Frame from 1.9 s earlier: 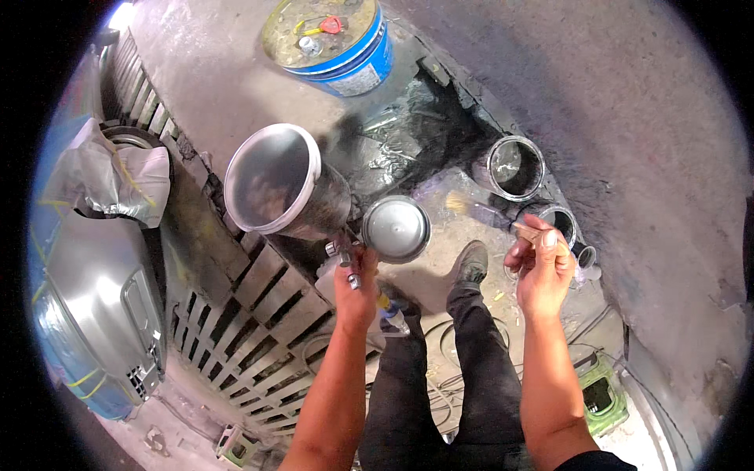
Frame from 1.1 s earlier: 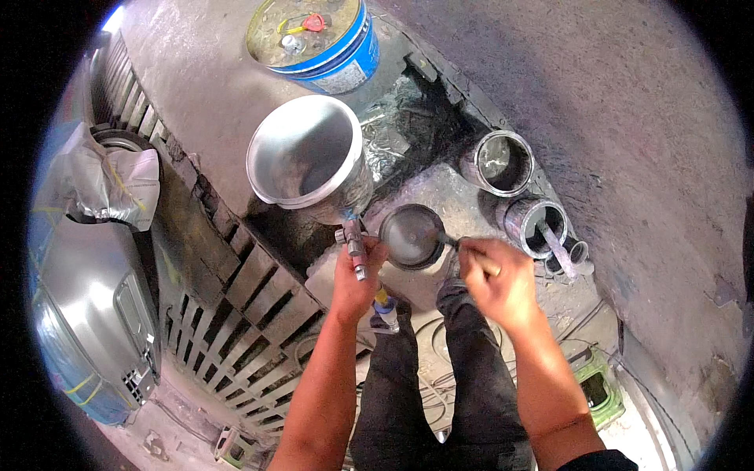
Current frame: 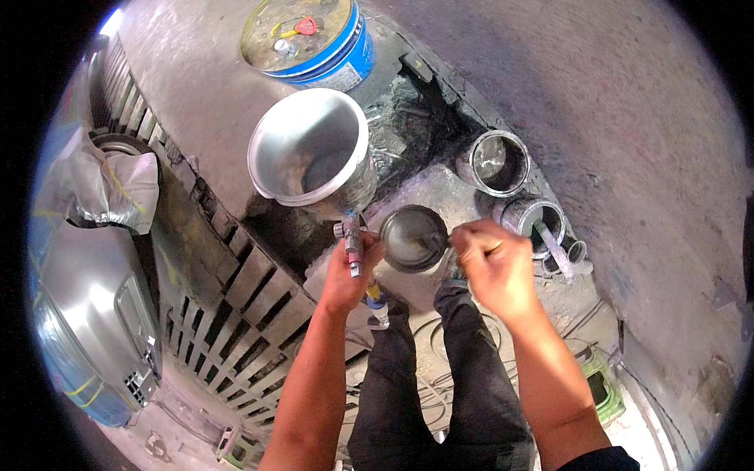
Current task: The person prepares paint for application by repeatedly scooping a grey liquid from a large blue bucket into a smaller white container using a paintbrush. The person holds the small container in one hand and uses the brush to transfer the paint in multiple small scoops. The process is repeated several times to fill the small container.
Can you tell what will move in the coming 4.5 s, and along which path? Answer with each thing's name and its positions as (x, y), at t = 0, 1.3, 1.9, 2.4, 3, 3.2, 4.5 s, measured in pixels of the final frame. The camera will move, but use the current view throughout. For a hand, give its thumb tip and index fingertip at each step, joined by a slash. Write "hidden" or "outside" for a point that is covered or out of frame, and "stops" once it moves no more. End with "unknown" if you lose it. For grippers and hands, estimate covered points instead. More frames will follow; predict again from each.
spray gun with paint cup: (336, 192) (339, 181) (325, 214) (309, 205) (330, 205) (316, 196) (304, 220)
round paint cup lid: (413, 239) (417, 254) (405, 245) (399, 249) (401, 243) (397, 247) (382, 236)
small paintbrush: (448, 243) (439, 288) (459, 262) (429, 264) (434, 250) (422, 282) (414, 270)
left hand: (381, 249)/(377, 248) (385, 253)/(381, 258) (374, 253)/(370, 254) (365, 255)/(364, 259) (370, 253)/(365, 257) (365, 251)/(361, 257) (357, 251)/(353, 256)
right hand: (459, 238)/(460, 243) (446, 298)/(439, 286) (457, 262)/(462, 264) (437, 271)/(433, 256) (431, 251)/(433, 242) (428, 291)/(426, 280) (417, 277)/(429, 276)

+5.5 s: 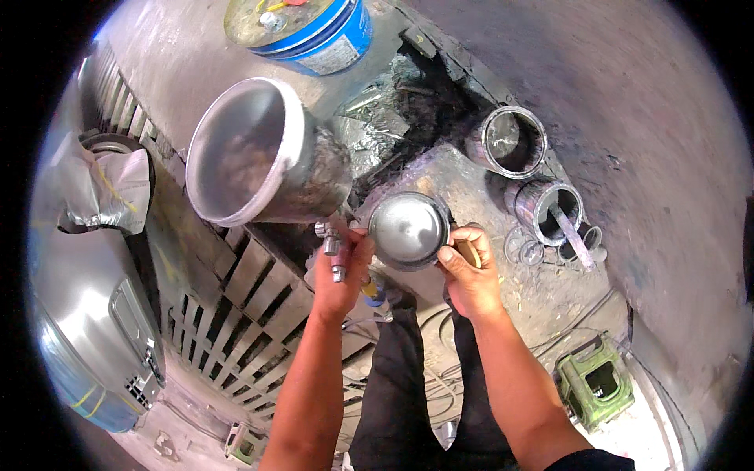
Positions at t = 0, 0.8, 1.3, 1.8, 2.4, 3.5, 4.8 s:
spray gun with paint cup: (306, 188) (343, 223) (381, 270) (404, 259) (356, 232) (372, 203) (462, 207)
round paint cup lid: (408, 231) (500, 205) (529, 208) (570, 250) (579, 232) (581, 246) (600, 292)
small paintbrush: (458, 240) (534, 203) (567, 216) (595, 266) (599, 225) (599, 250) (599, 314)
left hand: (365, 242)/(363, 241) (376, 265)/(369, 273) (375, 303)/(374, 281) (388, 283)/(385, 259) (376, 272)/(360, 252) (378, 258)/(353, 243) (437, 269)/(424, 259)
right hand: (442, 252)/(453, 238) (527, 232)/(542, 221) (547, 231)/(560, 224) (585, 270)/(594, 267) (572, 245)/(582, 237) (570, 263)/(581, 262) (594, 307)/(598, 309)

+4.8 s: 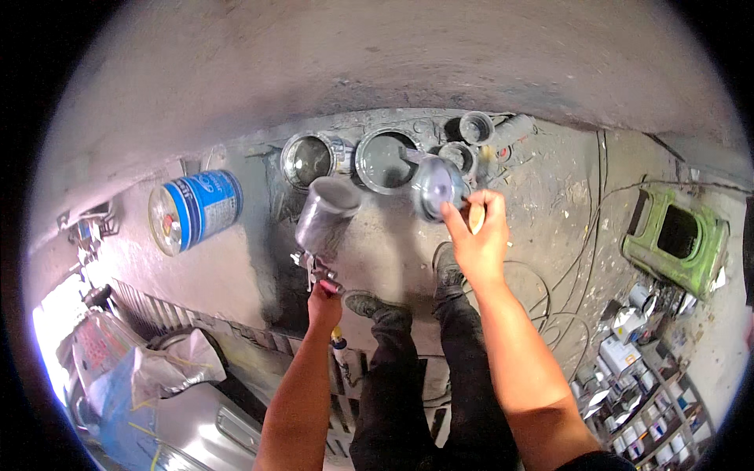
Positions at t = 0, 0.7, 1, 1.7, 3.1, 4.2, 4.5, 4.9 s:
spray gun with paint cup: (322, 233) (260, 302) (230, 316) (261, 311) (263, 308) (290, 287) (309, 284) (331, 284)
round paint cup lid: (437, 190) (299, 278) (253, 314) hidden hidden (309, 299) (334, 302) (356, 299)
small paintbrush: (475, 206) (325, 282) (269, 313) (271, 174) (155, 210) (193, 275) (238, 293) (278, 297)
large blue bucket: (196, 210) (196, 210) (196, 210) (196, 210) (186, 218) (201, 264) (222, 269) (242, 258)
small red spout cap: (168, 220) (168, 220) (168, 220) (168, 220) (168, 219) (195, 281) hidden hidden
left hand: (338, 286)/(330, 285) (289, 324)/(295, 322) (255, 334)/(266, 334) (273, 328)/(263, 323) (271, 323)/(276, 323) (312, 313)/(316, 310) (336, 314)/(340, 312) (356, 310)/(360, 307)
right hand: (445, 210)/(468, 203) (314, 288)/(330, 279) (264, 322)/(268, 308) (274, 179)/(277, 182) (167, 213)/(171, 211) (202, 278)/(204, 274) (241, 296)/(244, 291) (277, 294)/(275, 288)

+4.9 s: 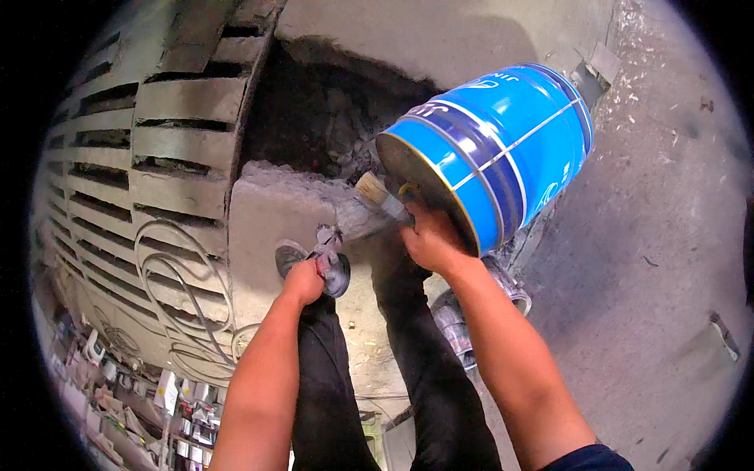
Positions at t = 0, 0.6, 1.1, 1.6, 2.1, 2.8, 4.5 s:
spray gun with paint cup: (351, 221) (372, 214) (436, 212) (429, 230) (404, 227) (368, 235) (366, 240)
round paint cup lid: (335, 274) (351, 270) (412, 257) hidden hidden hidden hidden
small paintbrush: (389, 203) (481, 185) (641, 160) (641, 148) (642, 138) (629, 133) (623, 136)
large blue bucket: (485, 162) (513, 161) (600, 157) (595, 141) stops
left hand: (319, 274)/(318, 272) (331, 269)/(328, 268) (387, 252)/(374, 250) (390, 279)/(389, 266) (363, 290)/(373, 270) (346, 304)/(354, 273) (336, 313)/(340, 280)
right hand: (404, 224)/(408, 204) (469, 215)/(463, 204) (628, 176)/(625, 179) (633, 161)/(632, 168) (639, 153)/(636, 156) (630, 162)/(635, 133) (628, 159)/(629, 152)

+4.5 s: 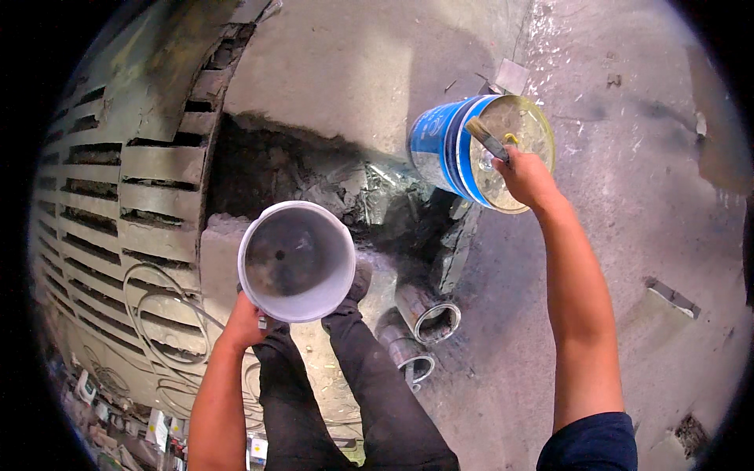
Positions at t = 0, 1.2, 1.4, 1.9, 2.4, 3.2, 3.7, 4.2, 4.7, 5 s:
spray gun with paint cup: (289, 266) (295, 292) (264, 299) (214, 401) outside outside outside outside stops
round paint cup lid: hidden hidden (314, 355) outside outside hidden hidden hidden hidden outside
small paintbrush: (491, 144) (539, 176) (531, 166) stops
left hand: (273, 320)/(273, 295) (281, 341)/(281, 307) (262, 368)/(258, 334) (236, 458)/(233, 443) outside outside outside outside outside outside
right hand: (498, 163)/(504, 156) (547, 180)/(558, 174) (408, 263)/(394, 272) (291, 458)/(245, 451) outside unknown

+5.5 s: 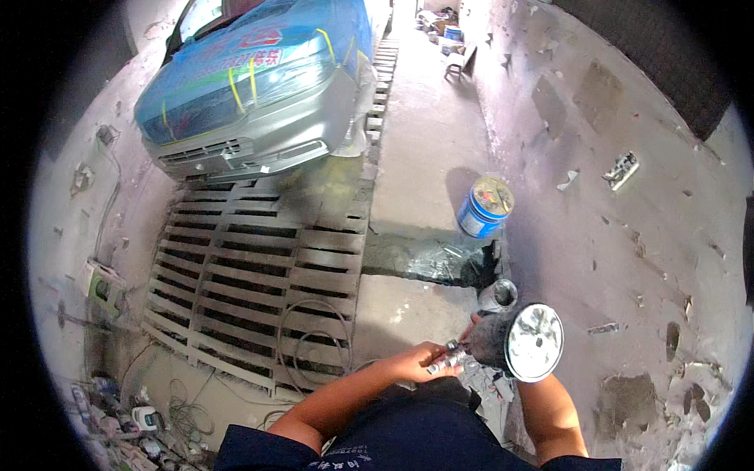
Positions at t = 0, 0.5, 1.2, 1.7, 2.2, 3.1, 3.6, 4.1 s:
spray gun with paint cup: (487, 343) (491, 351) (493, 345) (497, 360) (495, 346) (524, 246) (495, 270) (478, 247)
round paint cup lid: (534, 341) (538, 343) (540, 334) (552, 361) (541, 331) (529, 146) (508, 196) (481, 167)
left hand: (461, 372)/(449, 371) (463, 383)/(447, 384) (463, 377)/(444, 376) (463, 384)/(440, 379) (467, 386)/(448, 386) (500, 330)/(486, 348) (466, 343)/(456, 355) (448, 332)/(442, 347)
right hand: (479, 341)/(470, 333) (512, 342)/(501, 353) (505, 358)/(481, 344) (475, 356)/(477, 343) (482, 340)/(476, 339) (569, 293)/(530, 260) (512, 295)/(491, 303) (518, 290)/(482, 286)

